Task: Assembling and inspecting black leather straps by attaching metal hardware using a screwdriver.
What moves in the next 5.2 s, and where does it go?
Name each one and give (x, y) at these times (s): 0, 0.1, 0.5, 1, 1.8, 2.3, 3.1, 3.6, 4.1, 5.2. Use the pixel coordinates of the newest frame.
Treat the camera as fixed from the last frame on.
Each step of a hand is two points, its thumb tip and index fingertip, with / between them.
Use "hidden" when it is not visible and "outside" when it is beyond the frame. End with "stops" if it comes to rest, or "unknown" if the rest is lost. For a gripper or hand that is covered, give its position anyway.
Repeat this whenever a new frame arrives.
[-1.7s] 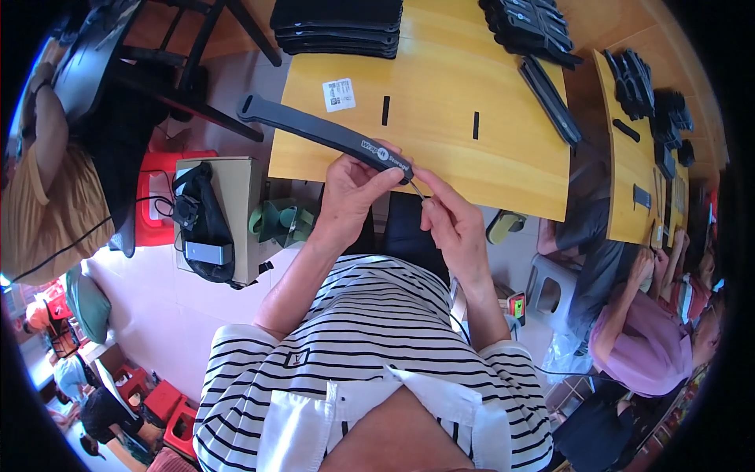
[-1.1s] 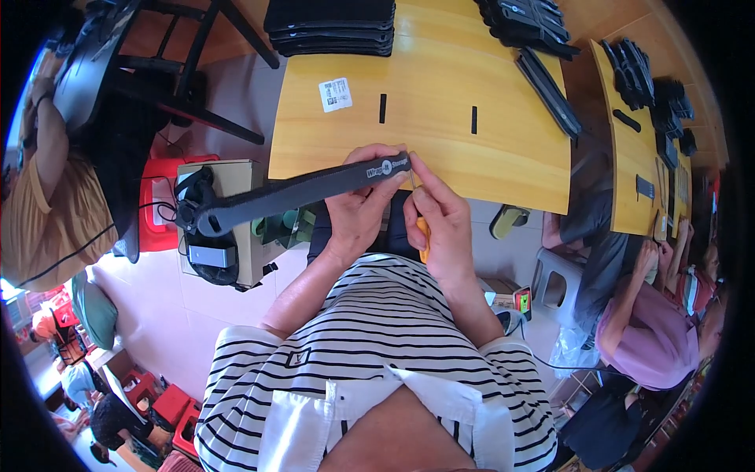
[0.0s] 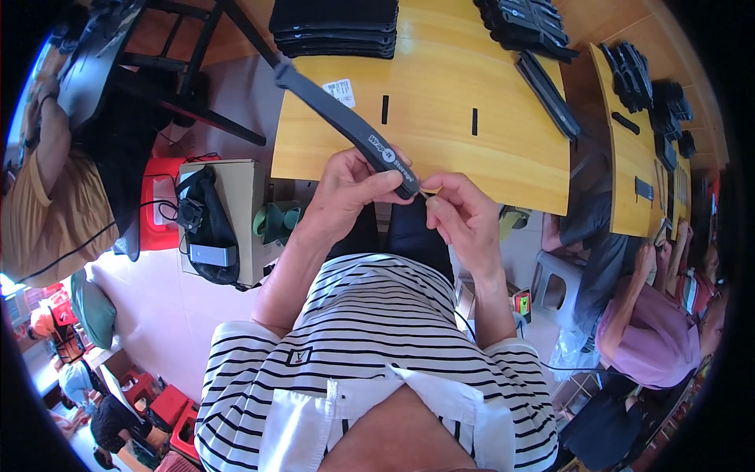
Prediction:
bunch of black straps: (349, 123) (361, 131) (365, 138) (359, 138) (374, 144) (372, 138) (425, 182) (447, 185) (475, 169) (339, 134)
black strap with logo: hidden hidden hidden hidden hidden hidden hidden (460, 194) (509, 128) (598, 107)
orange-handled screwdriver: (429, 202) (427, 208) (420, 213) (416, 212) (437, 243) (425, 216) hidden hidden (547, 112) (618, 141)
left hand: (396, 169)/(401, 158) (393, 177)/(403, 170) (387, 183)/(400, 181) (397, 189)/(401, 177) (403, 204)/(409, 186) (403, 188)/(409, 176) (418, 261)/(440, 235) (433, 216)/(432, 225) (465, 190)/(460, 213) (335, 163)/(340, 161)
right hand: (432, 202)/(422, 181) (430, 207)/(419, 182) (423, 216)/(403, 190) (414, 213)/(404, 184) (425, 220)/(409, 193) (422, 210)/(414, 186) (428, 259)/(433, 264) (467, 190)/(466, 202) (536, 104)/(531, 116) (643, 92)/(639, 92)

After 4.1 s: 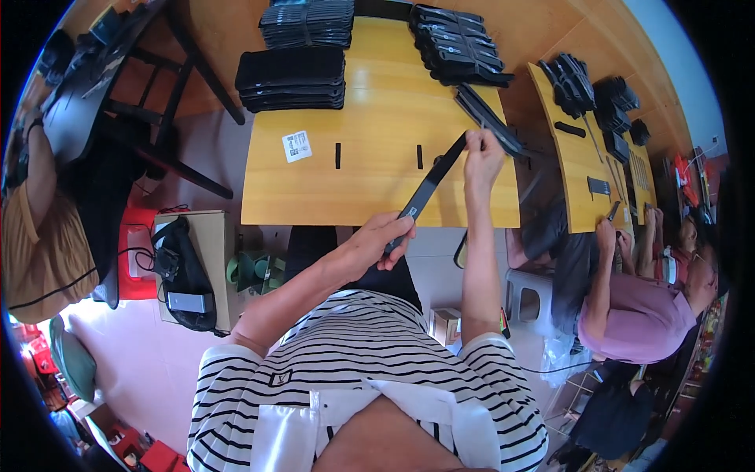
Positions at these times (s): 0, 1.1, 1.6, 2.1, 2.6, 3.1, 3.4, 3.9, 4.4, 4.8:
bunch of black straps: (420, 197) (298, 182) (286, 171) (282, 177) stops
black strap with logo: (449, 156) (524, 116) (467, 175) (367, 202) (383, 191) (377, 145) stops
orange-handled screwdriver: (483, 133) (549, 142) (534, 176) (451, 227) (451, 221) (439, 148) stops
left hand: (410, 215)/(411, 237) (295, 207)/(300, 206) (289, 201)/(278, 192) (358, 192)/(379, 193) (333, 179)/(339, 179) (332, 140)/(329, 144) (333, 140)/(328, 141) (332, 141)/(327, 141) (333, 141)/(327, 139) (328, 146)/(321, 136)
right hand: (471, 129)/(468, 140) (565, 91)/(562, 92) (516, 159)/(513, 154) (439, 215)/(431, 213) (435, 201)/(431, 206) (422, 147)/(423, 149) stops

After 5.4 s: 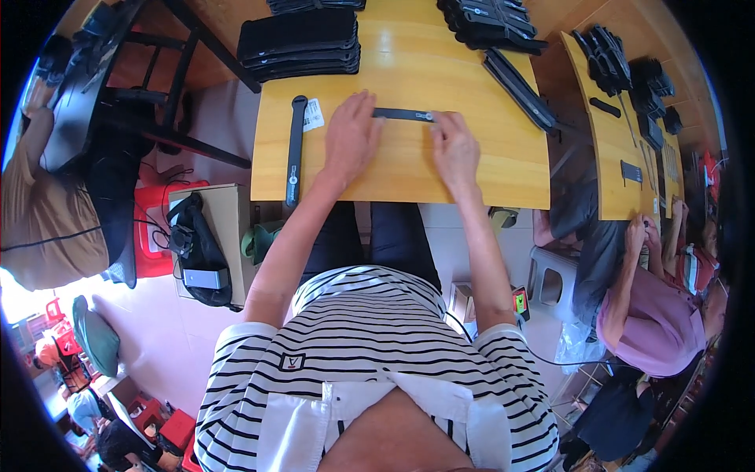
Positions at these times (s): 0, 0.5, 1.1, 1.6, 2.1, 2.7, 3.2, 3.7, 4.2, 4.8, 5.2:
bunch of black straps: (295, 149) (295, 149) (297, 137) (312, 150) (296, 161) (289, 162) (289, 167) (281, 212) (314, 264) (305, 231) (309, 164)
orange-handled screwdriver: (433, 132) (434, 139) (460, 180) (369, 212) (410, 215) (384, 214) (383, 214) (392, 236) (383, 237) (390, 228) (397, 215)
left hand: (380, 121)/(371, 95) (387, 142)/(377, 108) (299, 169)/(280, 157) (337, 158)/(331, 158) (332, 170)/(345, 165) (347, 181)/(345, 170) (345, 181)/(343, 173) (358, 195)/(344, 176) (359, 203)/(348, 184) (365, 202)/(354, 186) (353, 191)/(353, 180)
right hand: (439, 126)/(439, 114) (430, 140)/(438, 123) (457, 174)/(457, 159) (340, 211)/(345, 189) (403, 189)/(385, 174) (382, 216)/(368, 176) (381, 217)/(365, 180) (377, 213)/(365, 176) (374, 206)/(369, 170) (379, 201)/(374, 173) (389, 210)/(384, 194)

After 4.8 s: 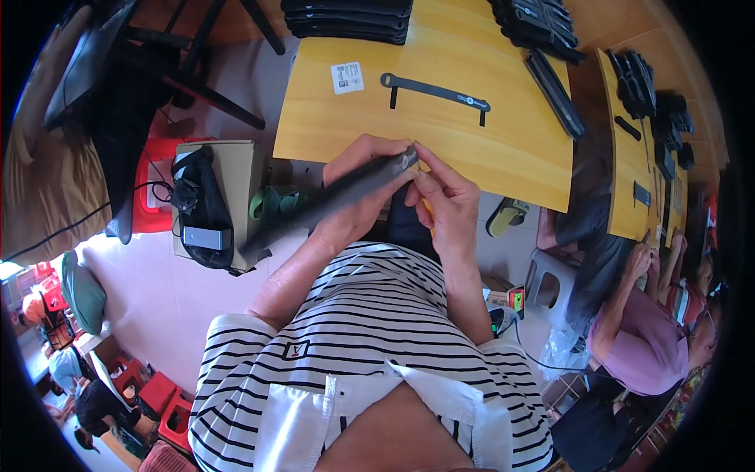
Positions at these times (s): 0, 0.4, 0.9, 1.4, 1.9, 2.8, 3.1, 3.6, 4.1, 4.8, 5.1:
bunch of black straps: (336, 196) (350, 125) (373, 135) (375, 135) (380, 133) (438, 186) (466, 183) (479, 145) (348, 125) (365, 75) (365, 75)
black strap with logo: hidden hidden hidden hidden hidden (448, 218) (494, 155) (548, 54) (602, 65) (449, 144) (410, 163)
orange-handled screwdriver: (426, 204) (435, 191) (424, 201) (422, 207) (432, 231) (472, 224) (499, 180) (565, 52) (567, 101) (552, 210) (512, 188)
left hand: (406, 173)/(398, 155) (397, 160)/(395, 148) (390, 159)/(402, 165) (397, 168)/(404, 164) (401, 179)/(406, 165) (423, 234)/(436, 222) (428, 232)/(445, 224) (423, 222)/(448, 209) (354, 172)/(355, 146) (413, 192)/(421, 176) (406, 133)/(430, 149)
right hand: (419, 174)/(417, 145) (428, 185)/(423, 169) (419, 196)/(406, 168) (417, 195)/(404, 171) (418, 200)/(398, 179) (451, 216)/(461, 227) (520, 124)/(521, 140) (589, 29)/(593, 41) (628, 93)/(623, 104) (530, 191)/(533, 184) (499, 183)/(489, 165)

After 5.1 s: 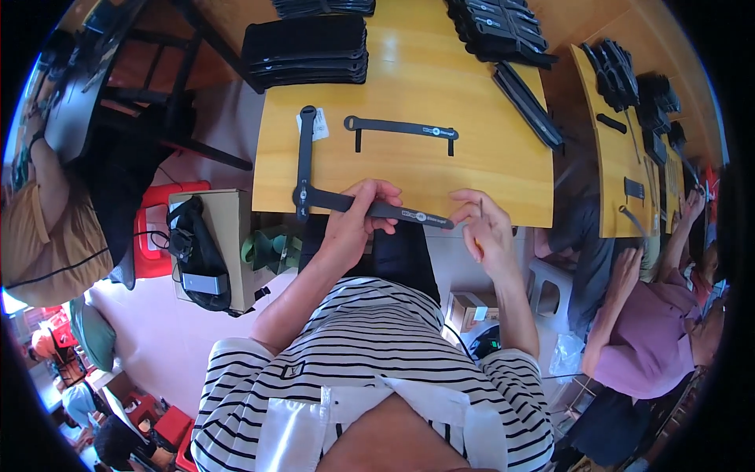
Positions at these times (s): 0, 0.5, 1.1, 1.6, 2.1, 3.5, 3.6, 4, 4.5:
black strap with logo: (375, 208) (385, 208) (400, 149) (400, 139) stops
orange-handled screwdriver: (481, 219) (474, 227) (484, 169) (482, 155) (479, 150) stops
left hand: (367, 180)/(394, 190) (388, 181)/(406, 195) (351, 140)/(354, 135) (351, 129)/(351, 128) (348, 126)/(346, 128) stops
right hand: (466, 216)/(455, 199) (453, 229)/(443, 219) (461, 154)/(464, 158) (460, 146)/(462, 150) stops

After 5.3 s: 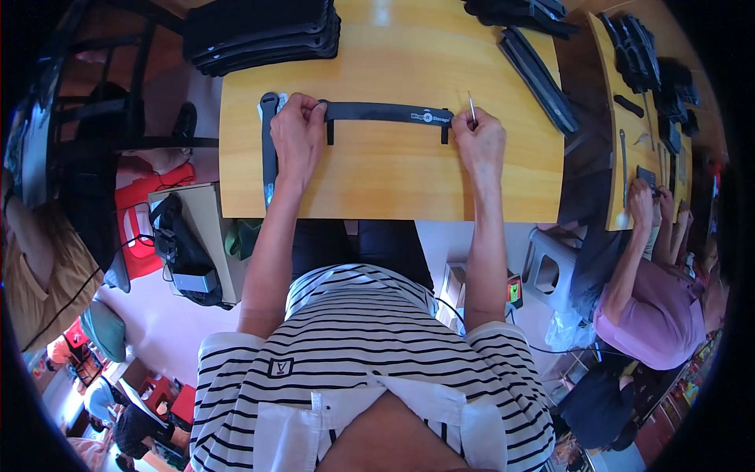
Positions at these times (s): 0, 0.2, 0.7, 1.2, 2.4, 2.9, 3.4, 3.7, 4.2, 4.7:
bunch of black straps: (269, 153) (269, 153) (269, 153) (269, 153) (273, 149) (295, 171) (254, 182) (292, 193) (326, 227) (323, 221)
black strap with logo: (386, 112) (385, 110) (386, 105) (387, 110) (357, 139) stops
orange-handled screwdriver: (473, 122) (473, 119) (484, 119) (443, 132) (426, 196) (368, 245) (388, 256) (404, 220) (377, 198) (377, 198)
left hand: (321, 106)/(314, 108) (322, 105)/(313, 108) (302, 103)/(301, 94) (388, 156)/(381, 110) (292, 185)/(264, 172) (316, 197)/(321, 188) (298, 198)/(310, 182) (345, 262)/(352, 219) (362, 300)/(376, 265) (361, 290)/(371, 258)
right hand: (460, 119)/(461, 124) (460, 117)/(461, 122) (465, 113)/(464, 119) (443, 135)/(440, 115) (417, 188)/(414, 175) (337, 220)/(340, 209) (370, 240)/(351, 210) (393, 233)/(384, 196) (460, 295)/(491, 228) outside/(648, 404)

